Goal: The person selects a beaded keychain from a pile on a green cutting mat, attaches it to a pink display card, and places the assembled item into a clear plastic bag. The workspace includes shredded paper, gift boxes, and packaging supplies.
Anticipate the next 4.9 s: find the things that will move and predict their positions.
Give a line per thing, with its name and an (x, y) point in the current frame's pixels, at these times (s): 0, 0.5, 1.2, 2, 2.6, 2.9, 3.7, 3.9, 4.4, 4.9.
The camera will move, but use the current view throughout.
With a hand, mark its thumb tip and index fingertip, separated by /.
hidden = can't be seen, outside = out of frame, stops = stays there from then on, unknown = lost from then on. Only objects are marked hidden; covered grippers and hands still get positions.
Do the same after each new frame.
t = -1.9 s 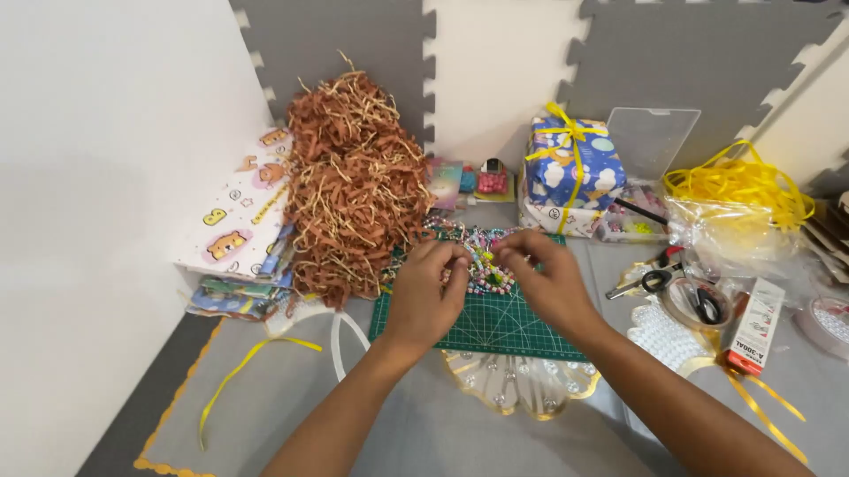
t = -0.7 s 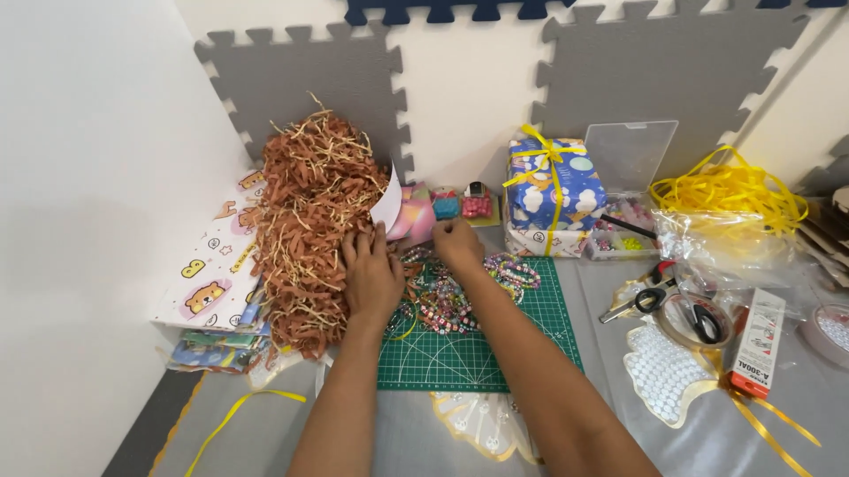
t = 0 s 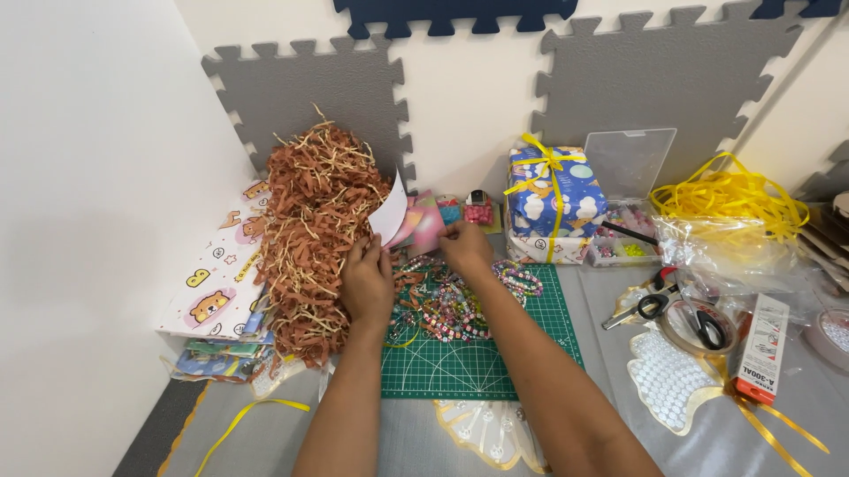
pink keychain display card: (426, 227) (430, 220) (504, 237) (556, 348) (575, 382) (574, 387) (571, 386) (575, 389) (572, 376) (580, 377)
stack of pastel display cards: (393, 213) (397, 223) (424, 224) stops
left hand: (383, 253)/(377, 237) (371, 247)/(369, 239) (441, 258)/(440, 257) (535, 327)/(537, 331) (570, 348)/(567, 349) (568, 352)/(564, 353) (568, 350)/(563, 360) (564, 353)/(561, 361) (564, 338)/(562, 347) (566, 336)/(568, 342)
right hand: (437, 243)/(438, 238) (447, 237)/(442, 232) (537, 280)/(534, 270) (579, 345)/(568, 348) (571, 350)/(571, 351) (574, 348)/(573, 357) (582, 339)/(574, 352) (575, 340)/(573, 348) (571, 348)/(571, 355) (596, 321)/(575, 344)

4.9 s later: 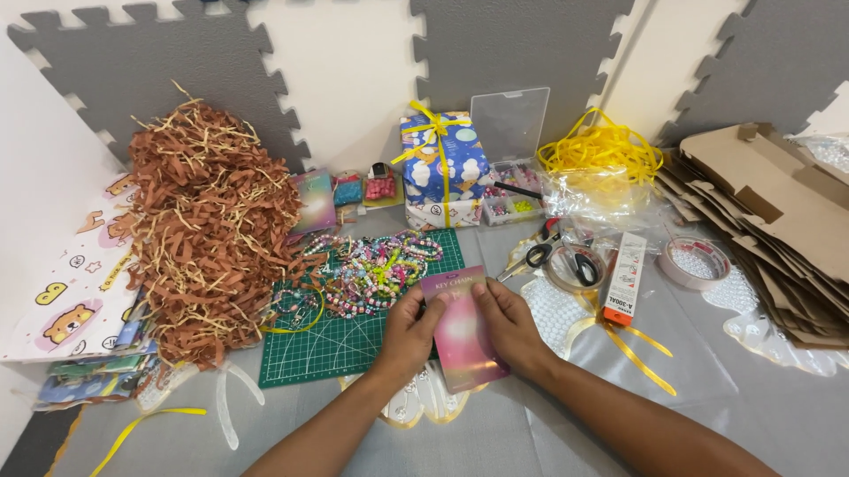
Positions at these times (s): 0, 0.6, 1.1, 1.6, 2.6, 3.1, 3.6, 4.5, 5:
pink keychain display card: (464, 329) (461, 339) (458, 326) (443, 326) (435, 314) (458, 337) (457, 333) (467, 305) (464, 301)
left hand: (448, 293)/(452, 299) (460, 306)/(457, 308) (452, 294)/(451, 304) (442, 290)/(439, 302) (427, 273)/(427, 289) (454, 298)/(458, 303) (450, 297)/(449, 307) (373, 305)/(355, 257) (303, 237)/(297, 230)
right hand: (475, 275)/(460, 299) (462, 292)/(457, 305) (473, 283)/(456, 299) (441, 322)/(441, 324) (442, 318)/(448, 328) (457, 298)/(457, 301) (456, 296)/(454, 301) (495, 302)/(485, 286) (488, 301)/(479, 287)

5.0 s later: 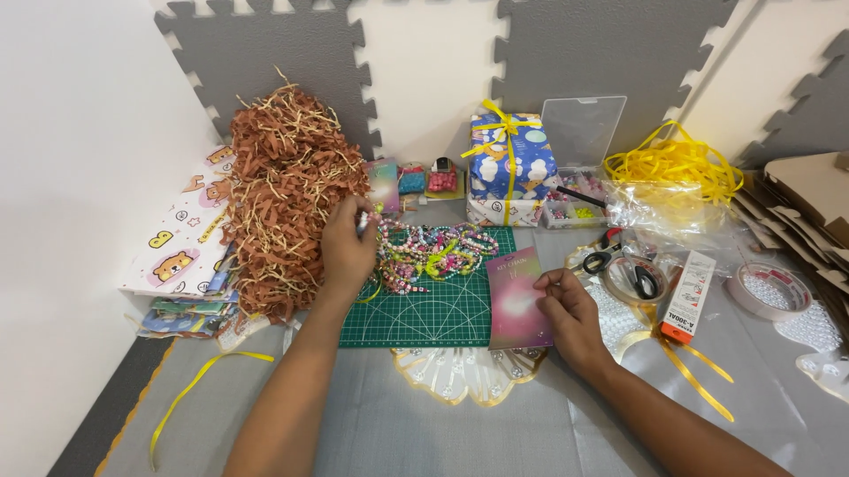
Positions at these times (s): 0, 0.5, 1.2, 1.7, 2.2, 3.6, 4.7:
left hand: (375, 220)/(371, 212) (442, 257)/(449, 235) (390, 248)/(390, 244) (442, 253)/(439, 244) (427, 221)/(432, 214) (411, 228)/(413, 228) (398, 216)/(418, 206)
right hand: (543, 303)/(536, 288) (543, 300)/(535, 286) (543, 300)/(536, 285) (543, 301)/(534, 286) (540, 302)/(531, 288) (535, 300)/(535, 280) (521, 308)/(533, 292)

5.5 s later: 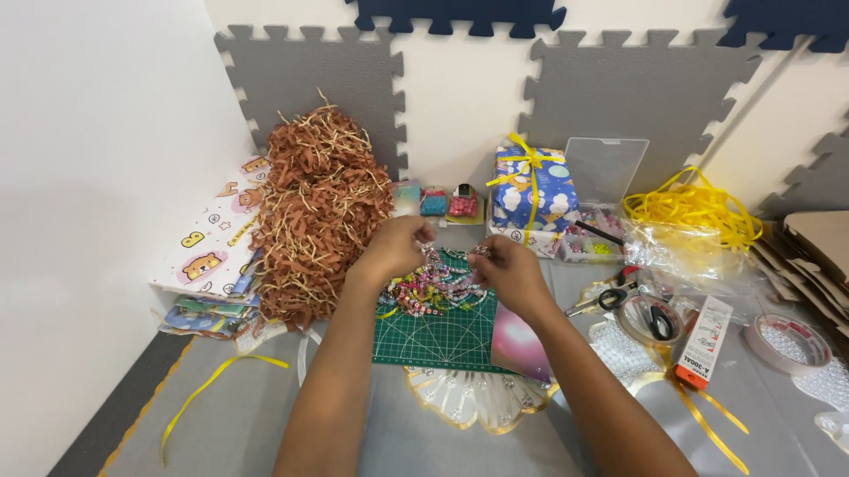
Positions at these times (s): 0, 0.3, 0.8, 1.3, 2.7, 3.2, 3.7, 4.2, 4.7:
pink and white beaded keychain: (467, 253) (480, 256) (470, 251) (478, 252) (473, 257) (449, 263) (453, 252) (464, 256) (504, 241)
left hand: (426, 263)/(431, 243) (426, 300)/(429, 275) (472, 261)/(472, 243) (396, 265)/(411, 263) (424, 261)/(420, 260) (430, 195)/(435, 209) (436, 190)/(439, 203) (415, 256)/(421, 258) (421, 266)/(428, 257)
right hand: (472, 260)/(473, 255) (485, 255)/(481, 249) (453, 272)/(458, 252) (467, 261)/(472, 256) (476, 251)/(471, 248) (458, 276)/(456, 263) (469, 239)/(445, 233) (461, 259)/(458, 249) (515, 237)/(502, 230)

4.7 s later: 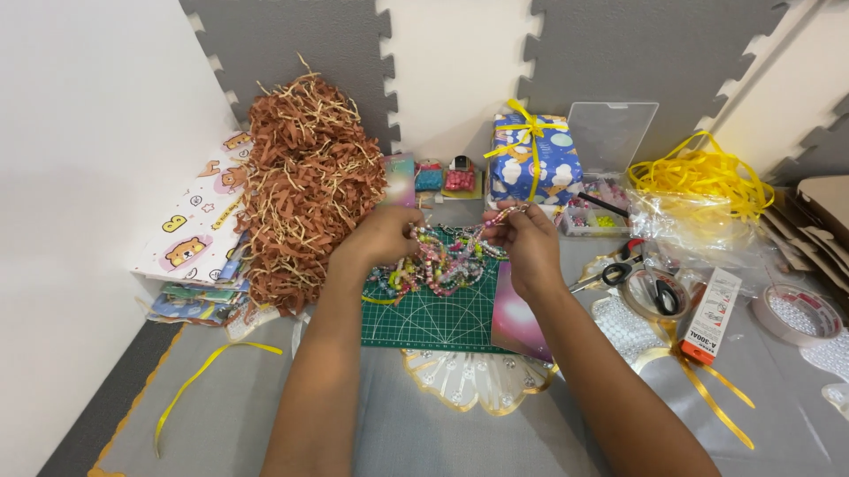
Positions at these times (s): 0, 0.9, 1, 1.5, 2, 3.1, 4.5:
pink and white beaded keychain: (501, 217) (474, 224) (476, 222) (486, 219) (484, 229) (496, 234) (466, 267)
left hand: (415, 245)/(421, 236) (448, 220)/(465, 201) (445, 219)/(461, 194) (438, 282)/(443, 253) (411, 261)/(428, 239) (433, 282)/(413, 258) (438, 274)/(423, 261)
right hand: (513, 213)/(500, 205) (461, 239)/(460, 230) (471, 230)/(470, 223) (484, 218)/(477, 213) (482, 231)/(475, 218) (491, 218)/(492, 220) (455, 277)/(450, 265)

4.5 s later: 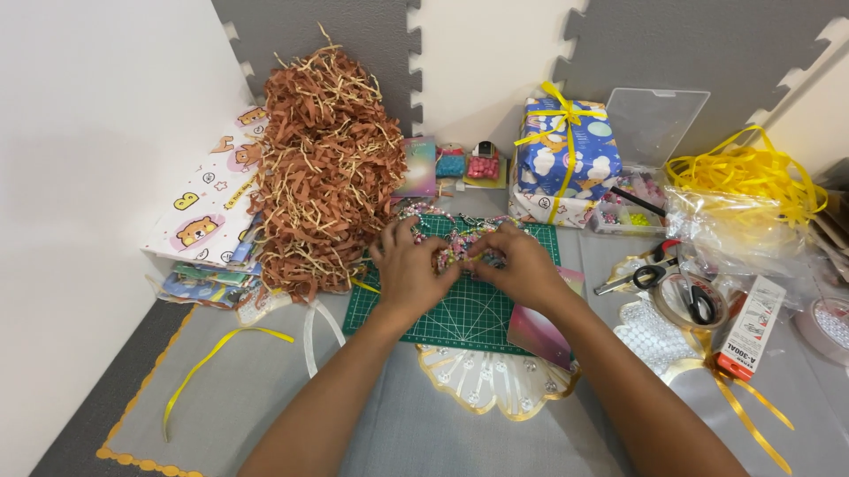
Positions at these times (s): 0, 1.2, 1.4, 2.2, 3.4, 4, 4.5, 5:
pink and white beaded keychain: (488, 258) (519, 225) (524, 222) (498, 246) (490, 228) (488, 226) (491, 220) (506, 219)
multicolor beaded keychain: hidden hidden hidden (433, 232) (458, 235) (459, 236) (463, 235) (484, 241)
left hand: (458, 265)/(443, 250) (431, 245)/(431, 228) (454, 276)/(456, 264) (423, 211)/(429, 205) (477, 244)/(464, 214) (452, 218)/(466, 226) (455, 223)/(466, 229) (504, 245)/(493, 223)
right hand: (476, 269)/(472, 256) (512, 220)/(509, 216) (523, 212)/(506, 204) (471, 249)/(467, 226) (480, 226)/(475, 220) (485, 229)/(474, 220) (484, 230)/(481, 225) (502, 209)/(501, 216)

